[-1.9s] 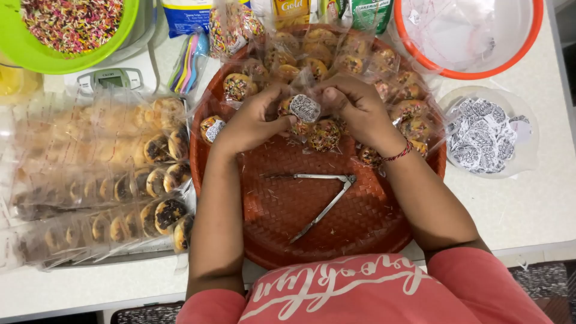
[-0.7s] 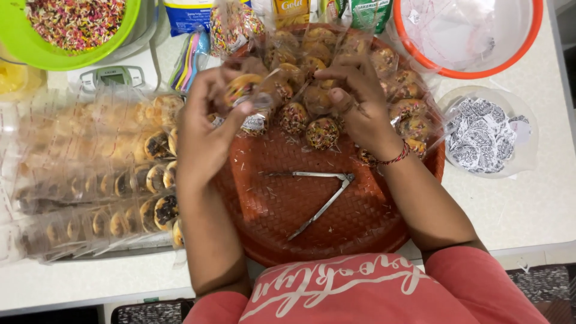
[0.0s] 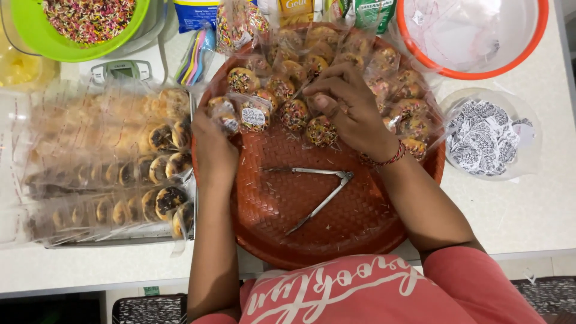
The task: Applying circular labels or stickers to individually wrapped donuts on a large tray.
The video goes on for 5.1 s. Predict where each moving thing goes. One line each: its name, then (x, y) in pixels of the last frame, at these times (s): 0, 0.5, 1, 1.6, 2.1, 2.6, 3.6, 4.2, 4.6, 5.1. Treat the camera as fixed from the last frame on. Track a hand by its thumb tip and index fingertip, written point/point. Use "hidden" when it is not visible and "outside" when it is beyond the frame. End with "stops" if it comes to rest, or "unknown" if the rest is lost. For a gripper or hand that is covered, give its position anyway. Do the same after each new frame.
wrapped sprinkle donut: (223, 115) (233, 103) (231, 92) stops
wrapped sprinkle donut: (222, 119) (230, 119) (238, 120) (220, 120) (225, 127) (226, 114) (218, 120) (220, 113) stops
wrapped sprinkle donut: (255, 115) (255, 115) (266, 138) (261, 115) (256, 117) stops
left hand: (233, 137)/(205, 103) (232, 124)/(209, 83) (245, 125)/(231, 114) (253, 132)/(249, 117) (213, 124)/(178, 100) (226, 133)/(217, 114) (234, 138)/(225, 113) (234, 139)/(220, 131) (244, 142)/(225, 131) (247, 145)/(231, 138)
right hand: (319, 91)/(302, 89) (311, 99)/(299, 95) (285, 156)/(293, 154) (275, 135)/(281, 130) (268, 144)/(270, 143) (260, 159)/(259, 147) (259, 150)/(254, 129) (259, 149)/(254, 128) (256, 153)/(251, 131) (258, 158)/(250, 146)

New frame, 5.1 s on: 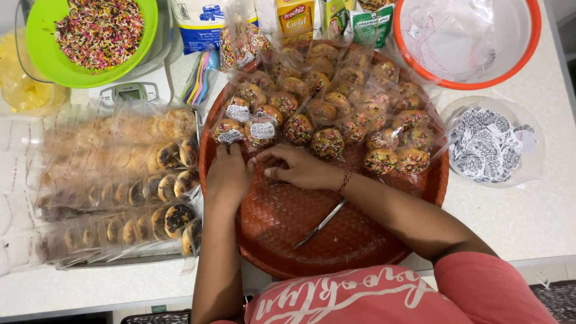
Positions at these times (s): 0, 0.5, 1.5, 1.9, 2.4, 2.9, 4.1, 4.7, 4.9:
wrapped sprinkle donut: (261, 81) (261, 81) (261, 81) (261, 81) (257, 81) (264, 57) (291, 118) stops
round black-and-white sticker: hidden hidden hidden hidden hidden hidden hidden (481, 152) (492, 149)
left hand: (253, 161)/(237, 154) (276, 164)/(259, 153) (263, 149)/(244, 125) (256, 154)/(238, 121) (254, 152)/(244, 124) (254, 140)/(236, 124) (297, 120)/(293, 105) stops
right hand: (265, 174)/(256, 161) (309, 123)/(302, 120) (276, 162)/(272, 130) (281, 155)/(277, 121) (259, 79)/(263, 77) (264, 44)/(263, 43) (464, 153)/(481, 134) (470, 160)/(491, 143) (482, 153)/(501, 142)

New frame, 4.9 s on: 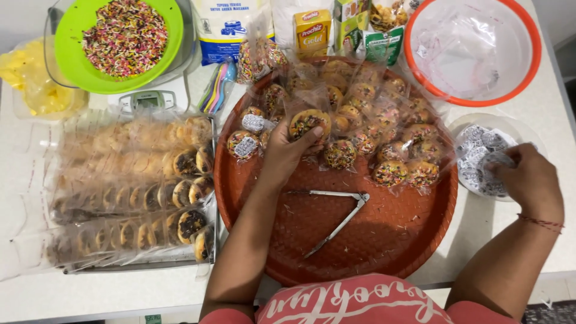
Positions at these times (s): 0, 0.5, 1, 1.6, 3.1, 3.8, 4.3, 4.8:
wrapped sprinkle donut: (310, 126) (309, 126) (316, 134) (322, 146) (318, 131) (316, 125) (316, 122) (276, 116)
round black-and-white sticker: (498, 162) (523, 146) (371, 107) (369, 113) (330, 116) (322, 123) (324, 123) (281, 130)
left hand: (318, 128)/(312, 112) (317, 129)/(313, 114) (328, 142)/(321, 118) (333, 158)/(332, 135) (332, 143)/(333, 120) (328, 137)/(327, 120) (326, 130)/(327, 117) (283, 124)/(277, 103)
right hand: (488, 166)/(506, 156) (512, 139)/(515, 141) (368, 112)/(371, 84) (371, 110)/(373, 92) (336, 118)/(340, 108) (335, 112)/(331, 116) (331, 125)/(332, 129) (346, 117)/(340, 105)

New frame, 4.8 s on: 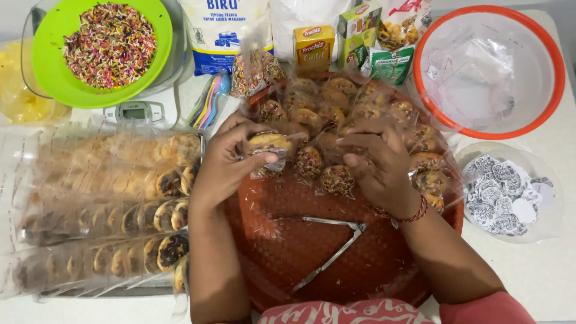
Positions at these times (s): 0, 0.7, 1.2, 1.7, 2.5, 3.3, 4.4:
wrapped sprinkle donut: (233, 164) (233, 164) hidden hidden hidden (239, 174) (249, 175)
wrapped sprinkle donut: (268, 147) (286, 184) (317, 137) (269, 84) (257, 120) (258, 130) (258, 130)
round black-and-white sticker: (273, 163) (295, 153) (311, 146) (267, 94) (259, 128) stops
left hand: (275, 156)/(270, 131) (275, 193)/(286, 171) (248, 123)/(254, 105) (247, 152)/(254, 104) (246, 149)/(249, 110) (245, 188)/(227, 184) (251, 189)/(226, 154)
right hand: (347, 155)/(340, 139) (311, 185)/(315, 145) (299, 151)/(315, 124) (273, 95)/(274, 82) (273, 119)/(280, 124) (277, 196)/(290, 176) (282, 173)/(282, 160)

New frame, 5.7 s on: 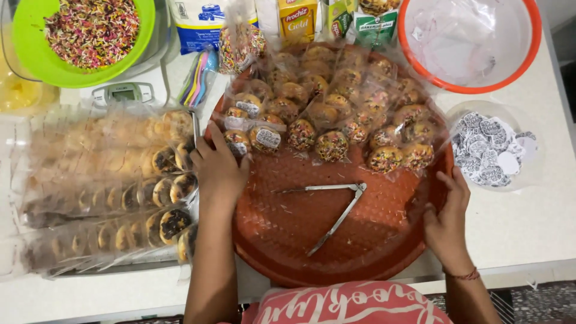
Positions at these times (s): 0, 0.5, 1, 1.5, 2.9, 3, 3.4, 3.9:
wrapped sprinkle donut: (236, 144) (235, 183) (240, 186) (232, 172) (235, 188) stops
wrapped sprinkle donut: hidden (241, 109) (241, 109) (241, 109) hidden hidden (272, 109) (319, 115)
round black-and-white sticker: hidden hidden hidden hidden (488, 164) (489, 167) (485, 132) (325, 100)
left hand: (248, 155)/(209, 124) (244, 186)/(205, 154) (246, 192)/(217, 165) (228, 181)/(207, 148) (248, 110)/(262, 104) (247, 109)/(257, 107) (261, 98)/(260, 95) (321, 114)/(306, 98)
right hand: (434, 208)/(439, 175) (438, 187)/(435, 157) (394, 172)/(393, 152) (389, 175)/(387, 160) (492, 164)/(496, 160) (499, 163)/(498, 160) (500, 128)/(534, 122) (315, 133)/(329, 114)

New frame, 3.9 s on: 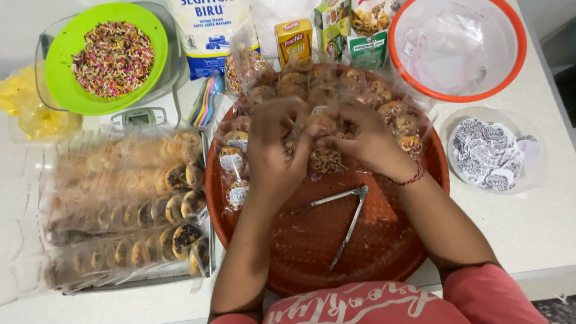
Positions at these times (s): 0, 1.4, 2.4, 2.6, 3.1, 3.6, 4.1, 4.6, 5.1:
wrapped sprinkle donut: (317, 126) (308, 134) (306, 122) (306, 126) (306, 132) (316, 128) (278, 107) (274, 123) (277, 121)
round black-and-white sticker: (321, 112) (340, 114) (319, 115) (317, 121) (310, 135) (316, 139) hidden hidden hidden
left hand: (315, 124)/(301, 110) (310, 140)/(309, 124) (307, 128)/(306, 115) (306, 128)/(307, 117) (311, 133)/(311, 120) (289, 120)/(294, 104) (267, 160)/(269, 155) (266, 152)/(265, 149) (276, 139)/(268, 127)
right hand: (313, 142)/(325, 124) (348, 110)/(355, 98) (356, 102)/(334, 99) (353, 106)/(332, 106) (339, 127)/(322, 117) (306, 147)/(318, 105) (288, 119)/(285, 100) (275, 137)/(266, 97) (423, 100)/(432, 82)

